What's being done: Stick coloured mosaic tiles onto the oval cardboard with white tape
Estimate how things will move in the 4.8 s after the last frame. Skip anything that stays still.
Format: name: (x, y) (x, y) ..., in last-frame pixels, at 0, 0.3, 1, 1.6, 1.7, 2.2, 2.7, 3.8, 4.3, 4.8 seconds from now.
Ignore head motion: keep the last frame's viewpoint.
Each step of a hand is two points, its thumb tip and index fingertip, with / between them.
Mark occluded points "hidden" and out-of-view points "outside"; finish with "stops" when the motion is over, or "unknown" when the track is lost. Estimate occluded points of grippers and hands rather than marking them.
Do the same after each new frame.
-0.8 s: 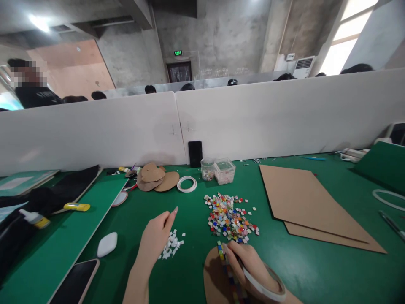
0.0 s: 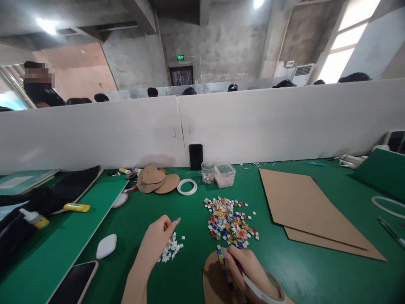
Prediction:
white tape roll: (263, 286) (263, 287) (263, 288) (263, 288) (264, 288) (265, 287) hidden (250, 288) (224, 233) (227, 230)
left hand: (179, 219)/(169, 233) (180, 223)/(173, 236) (172, 219)/(175, 221) (175, 232)/(176, 230) (174, 227)/(175, 229) (187, 229)/(186, 230) (238, 250)/(241, 239) (234, 270)/(250, 265) (215, 225)/(214, 223) (221, 236)/(224, 219)

